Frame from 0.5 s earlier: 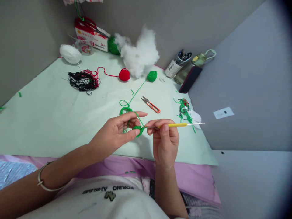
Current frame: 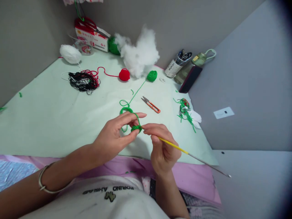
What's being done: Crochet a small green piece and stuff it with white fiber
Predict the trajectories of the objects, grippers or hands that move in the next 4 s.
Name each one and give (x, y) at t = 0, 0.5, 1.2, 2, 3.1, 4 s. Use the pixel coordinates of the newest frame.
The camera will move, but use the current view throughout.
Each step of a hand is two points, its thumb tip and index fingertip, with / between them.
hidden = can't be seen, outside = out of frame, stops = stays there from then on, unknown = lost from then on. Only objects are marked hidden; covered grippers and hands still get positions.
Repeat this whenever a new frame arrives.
yellow-handled crochet hook: (176, 147) (177, 133) (171, 126) (151, 158) (163, 135) (169, 127)
small green crochet piece: (136, 129) (138, 131) (137, 133) (138, 136) (138, 134) (140, 136)
left hand: (139, 129)/(147, 116) (142, 127)/(147, 116) (142, 132)/(152, 119) (145, 125)/(147, 114) (142, 127)/(146, 114) (143, 136)/(147, 113)
right hand: (151, 136)/(144, 132) (164, 128)/(157, 129) (164, 124)/(156, 128) (145, 133)/(141, 128) (149, 127)/(144, 125) (158, 124)/(151, 126)

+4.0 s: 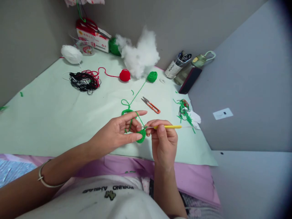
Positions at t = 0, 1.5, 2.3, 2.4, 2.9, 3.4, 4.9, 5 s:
yellow-handled crochet hook: (170, 127) (164, 162) (173, 145) (176, 138) (174, 133) (167, 133) (156, 126) (152, 127)
small green crochet piece: (141, 136) (136, 129) (134, 131) (135, 133) (136, 135) (137, 131) (133, 130) (125, 133)
loose coil of green yarn: (127, 111) (129, 112) (130, 112) (130, 111) (130, 111) (131, 112) (133, 111) (136, 112)
left hand: (145, 135)/(148, 113) (138, 129)/(144, 120) (141, 127)/(144, 116) (142, 129)/(145, 114) (139, 133)/(146, 121) (144, 130)/(145, 113) (143, 130)/(148, 121) (142, 133)/(146, 124)
right hand: (159, 124)/(152, 126) (144, 141)/(138, 136) (153, 135)/(146, 132) (160, 131)/(153, 130) (158, 129)/(150, 131) (151, 127)/(145, 126) (146, 122)/(139, 125) (142, 123)/(134, 126)

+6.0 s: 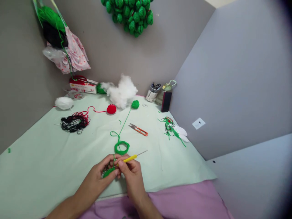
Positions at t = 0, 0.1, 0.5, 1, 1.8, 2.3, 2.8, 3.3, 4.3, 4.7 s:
yellow-handled crochet hook: (130, 159) (129, 158) (129, 158) (129, 159) (127, 159) (127, 158) (128, 161) (132, 170) (142, 153) (138, 153)
small green crochet piece: (109, 173) (109, 171) (108, 171) (109, 172) (107, 172) (107, 172) (106, 170) (107, 166) (115, 157) (116, 162)
loose coil of green yarn: (122, 147) (122, 146) (121, 146) (121, 147) (120, 147) (119, 147) (120, 147) (117, 147) (111, 141) (113, 139)
left hand: (122, 166)/(125, 157) (121, 166)/(125, 157) (119, 166)/(123, 157) (119, 166)/(123, 157) (118, 166)/(122, 157) (117, 166)/(122, 156) (118, 165)/(122, 156) (119, 163)/(122, 149) (110, 149)/(126, 143) (119, 168)/(129, 143)
right hand: (119, 159)/(114, 164) (119, 159)/(115, 164) (118, 159)/(113, 164) (118, 159)/(113, 164) (116, 161)/(112, 164) (116, 160)/(111, 164) (116, 162)/(111, 163) (115, 165)/(110, 161) (132, 151)/(127, 151) (131, 151)/(126, 152)

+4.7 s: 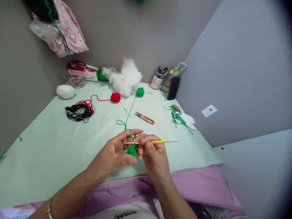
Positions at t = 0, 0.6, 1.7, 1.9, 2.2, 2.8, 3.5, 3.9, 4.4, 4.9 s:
yellow-handled crochet hook: (156, 142) (157, 143) (158, 138) (161, 139) (162, 139) (161, 138) (164, 161) (147, 175) (160, 145) (157, 141)
small green crochet piece: (132, 152) (134, 151) (130, 145) (128, 146) (129, 147) (130, 148) (129, 149) (130, 153) (133, 147) (134, 149)
loose coil of green yarn: (126, 128) (127, 131) (129, 135) (128, 136) (129, 135) (130, 135) (129, 134) (126, 135) stops
left hand: (137, 158)/(143, 132) (134, 147)/(138, 129) (134, 146)/(136, 133) (134, 146)/(136, 133) (135, 146)/(136, 129) (136, 149)/(137, 130) (135, 150)/(137, 139) (135, 142)/(139, 132) (139, 147)/(139, 132) (135, 142)/(139, 131)
right hand: (147, 140)/(143, 142) (145, 142)/(139, 142) (149, 137)/(143, 140) (150, 138)/(144, 142) (150, 140)/(143, 144) (151, 139)/(144, 144) (143, 156)/(134, 155) (138, 150)/(130, 147) (143, 142)/(138, 143) (145, 139)/(140, 139)

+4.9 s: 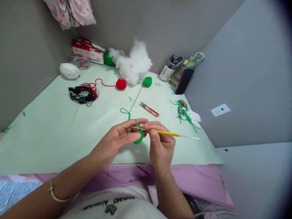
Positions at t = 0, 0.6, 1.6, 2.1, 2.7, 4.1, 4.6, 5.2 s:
yellow-handled crochet hook: (167, 133) (172, 130) (153, 167) (172, 139) (163, 154) (162, 147) (165, 162) (155, 155)
small green crochet piece: (139, 137) (136, 139) (142, 132) (140, 137) (138, 138) (135, 139) (140, 135) (137, 137)
left hand: (141, 131)/(146, 120) (141, 138)/(146, 123) (143, 131)/(146, 119) (145, 134)/(149, 122) (143, 130)/(147, 122) (136, 139)/(144, 133) (143, 134)/(146, 122) (140, 130)/(141, 118)
right hand: (153, 129)/(148, 129) (157, 130)/(150, 134) (143, 138)/(137, 137) (152, 133)/(145, 133) (147, 136)/(143, 132) (142, 142)/(135, 141) (147, 140)/(140, 138) (140, 136)/(135, 131)

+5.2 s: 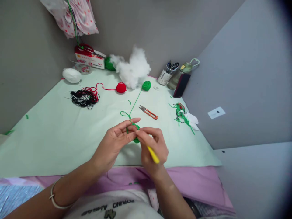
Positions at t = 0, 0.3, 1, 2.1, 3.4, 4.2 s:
yellow-handled crochet hook: (153, 155) (174, 139) (180, 131) (161, 108) (161, 103) (161, 103)
small green crochet piece: (136, 139) (133, 135) (143, 157) (134, 105) (137, 114) (134, 114)
orange thread snips: (149, 113) (149, 113) (149, 113) (158, 108) (165, 104) (165, 104)
loose coil of green yarn: (131, 122) (131, 120) (130, 125) (117, 113) (114, 119) (114, 119)
left hand: (139, 132)/(141, 121) (137, 131)/(143, 128) (152, 153)/(143, 145) (135, 90)/(133, 92) (131, 103)/(133, 106) (128, 100)/(127, 100)
right hand: (140, 137)/(134, 133) (153, 133)/(148, 132) (161, 122)/(157, 120) (158, 109)/(156, 106) (136, 107)/(130, 105) (131, 104)/(132, 112)

